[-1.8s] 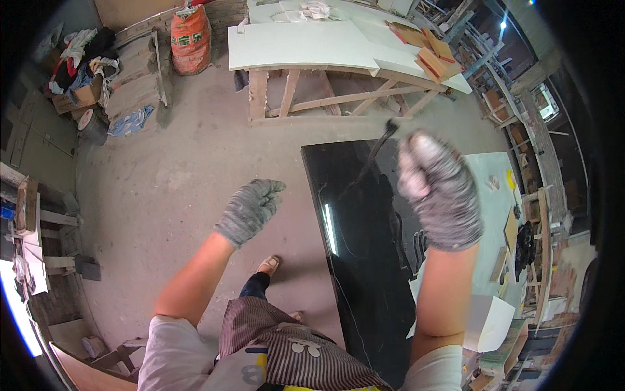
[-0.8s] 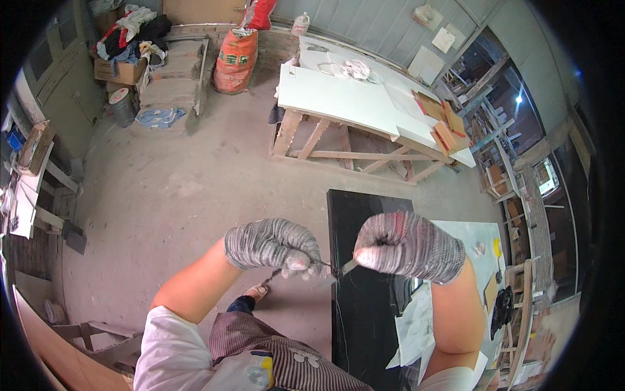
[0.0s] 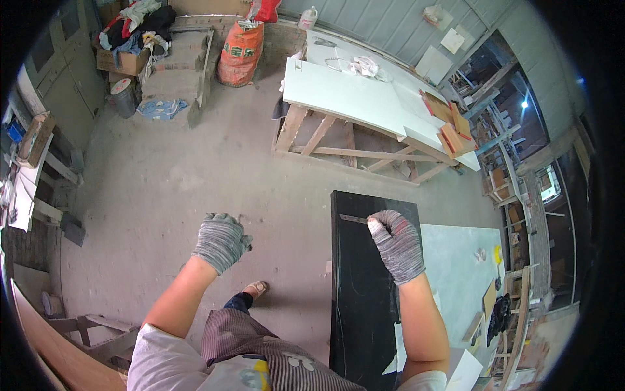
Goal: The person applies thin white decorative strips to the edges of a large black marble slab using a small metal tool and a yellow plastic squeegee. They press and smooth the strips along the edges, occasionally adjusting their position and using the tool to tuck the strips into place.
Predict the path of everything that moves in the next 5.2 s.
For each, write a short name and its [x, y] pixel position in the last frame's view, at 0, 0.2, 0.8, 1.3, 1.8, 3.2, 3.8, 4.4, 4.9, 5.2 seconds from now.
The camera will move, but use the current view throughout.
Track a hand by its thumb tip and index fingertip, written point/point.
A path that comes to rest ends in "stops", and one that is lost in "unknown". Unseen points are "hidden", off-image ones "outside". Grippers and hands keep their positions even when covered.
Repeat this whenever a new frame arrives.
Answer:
small metal scraper blade: [355, 219] [345, 223] [337, 209] [336, 203] [340, 206] [339, 221] [339, 245] [337, 273] [338, 298] [339, 307]
black scrap of edge shavings: [248, 245] [267, 250] [275, 262] [281, 270] stops
left hand: [246, 241]/[239, 231] [266, 240]/[265, 234] [296, 203]/[302, 204] [333, 208]/[332, 209] [337, 214]/[335, 213] [335, 230]/[332, 228] [335, 252]/[332, 249] [333, 280]/[332, 276] [334, 302]/[332, 298] [333, 309]/[331, 306]
right hand: [370, 220]/[370, 222] [358, 221]/[359, 223] [344, 207]/[349, 208] [336, 192]/[345, 195] [339, 194]/[348, 196] [340, 215]/[347, 218] [340, 240]/[348, 241] [341, 271]/[348, 272] [342, 297]/[349, 297] [341, 307]/[349, 308]

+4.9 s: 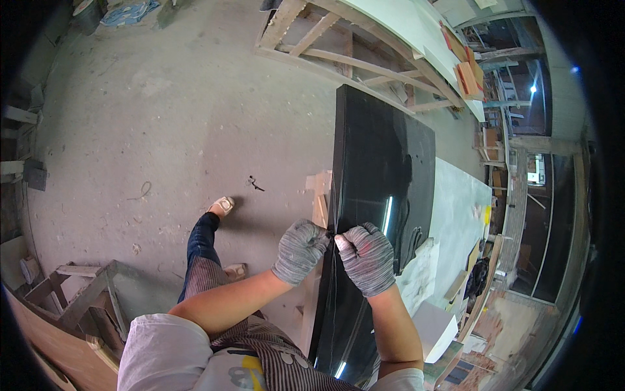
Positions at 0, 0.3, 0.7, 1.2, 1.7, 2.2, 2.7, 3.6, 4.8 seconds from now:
small metal scraper blade: [332, 237] [331, 248] [331, 248] [325, 281] [317, 307] [315, 312] [312, 343] [303, 380] [319, 309]
left hand: [325, 240]/[322, 235] [323, 249]/[320, 245] [322, 250]/[319, 248] [316, 283]/[313, 281] [311, 305]/[310, 302] [308, 309]/[306, 307] [306, 337]/[303, 338] [297, 375]/[297, 374] [304, 314]/[300, 312]
right hand: [339, 238]/[347, 238] [336, 252]/[346, 252] [337, 254]/[346, 255] [331, 288]/[339, 290] [324, 313]/[332, 315] [321, 319]/[329, 320] [316, 351]/[324, 349] [307, 387]/[313, 386] [330, 311]/[331, 304]

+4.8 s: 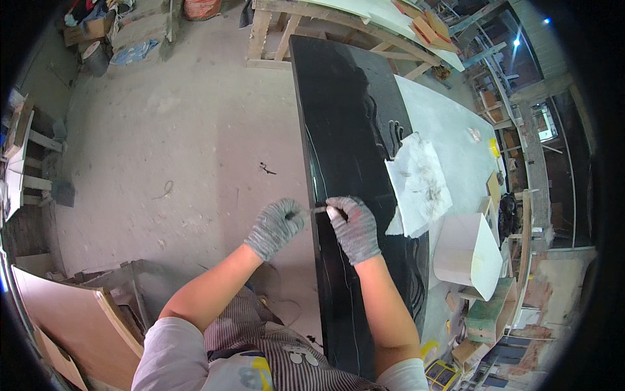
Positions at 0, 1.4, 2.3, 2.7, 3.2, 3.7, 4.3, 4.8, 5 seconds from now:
small metal scraper blade: [318, 209] [311, 180] [315, 204] [319, 225] [323, 252] [324, 278] [322, 237] [319, 228] [319, 239]
left hand: [304, 216]/[301, 217] [300, 178]/[299, 183] [304, 205]/[302, 209] [308, 226]/[306, 229] [313, 253]/[309, 256] [315, 281]/[310, 283] [312, 239]/[307, 240] [309, 227]/[306, 228] [310, 237]/[308, 238]
right hand: [330, 210]/[331, 203] [320, 180]/[322, 175] [324, 206]/[326, 201] [327, 227]/[330, 222] [331, 255]/[334, 250] [333, 281]/[335, 277] [331, 239]/[333, 236] [328, 230]/[331, 226] [329, 239]/[332, 235]

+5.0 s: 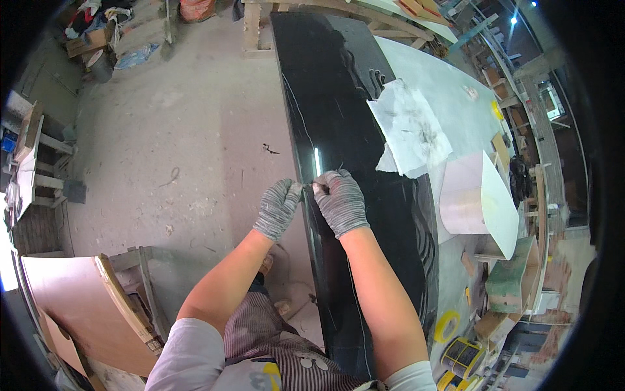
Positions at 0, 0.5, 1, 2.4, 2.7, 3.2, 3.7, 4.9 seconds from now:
small metal scraper blade: [308, 185] [306, 167] [314, 197] [327, 272] [329, 286] [331, 305] [334, 321] [336, 367]
left hand: [298, 183]/[298, 187] [297, 166]/[297, 171] [303, 197]/[300, 200] [318, 274]/[317, 278] [319, 288]/[316, 291] [321, 307]/[317, 306] [323, 322]/[319, 323] [328, 369]/[323, 369]
right hand: [318, 183]/[321, 179] [316, 166]/[319, 162] [323, 197]/[325, 192] [335, 275]/[337, 270] [338, 290]/[339, 285] [340, 309]/[341, 303] [341, 324]/[343, 319] [343, 369]/[345, 367]

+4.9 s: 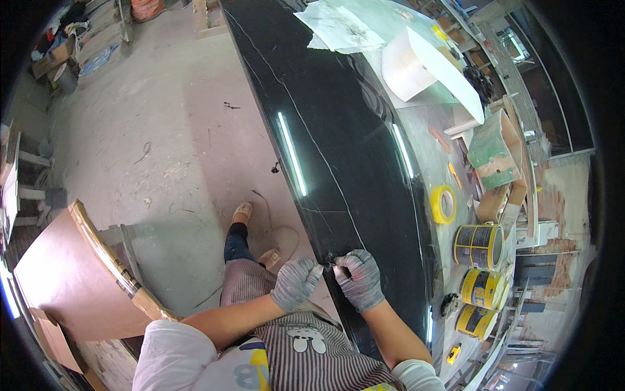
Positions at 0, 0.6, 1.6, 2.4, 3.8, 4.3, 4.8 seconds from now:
small metal scraper blade: [328, 266] [332, 294] [280, 212] [288, 208] [283, 123] [297, 158] [307, 185]
left hand: [320, 270]/[315, 273] [315, 302]/[311, 297] [253, 211]/[260, 228] [265, 215]/[276, 213] [283, 133]/[278, 133] [295, 167]/[290, 163] [304, 191]/[300, 186]
right hand: [338, 268]/[339, 261] [363, 295]/[369, 277] [292, 224]/[294, 204] [299, 198]/[301, 194] [283, 115]/[288, 115] [299, 154]/[301, 151] [310, 185]/[313, 183]

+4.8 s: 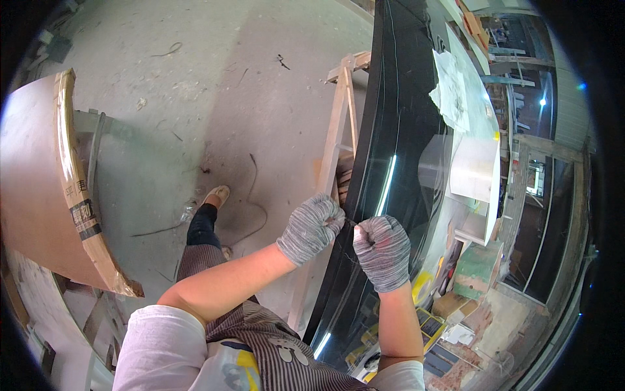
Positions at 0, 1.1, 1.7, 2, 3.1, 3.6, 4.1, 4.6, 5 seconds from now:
small metal scraper blade: [351, 223] [320, 310] [315, 320] [314, 326] [291, 376] outside outside outside [297, 385]
left hand: [339, 222]/[338, 215] [310, 306]/[311, 302] [306, 316]/[307, 312] [304, 321]/[306, 318] [285, 370]/[287, 368] [264, 369]/[266, 364] [241, 360]/[240, 362] [266, 355]/[265, 350] [268, 339]/[263, 334]
right hand: [357, 229]/[363, 230] [326, 317]/[330, 320] [320, 328]/[325, 329] [318, 333]/[322, 333] [294, 383]/[297, 383] outside outside outside outside/[310, 390]

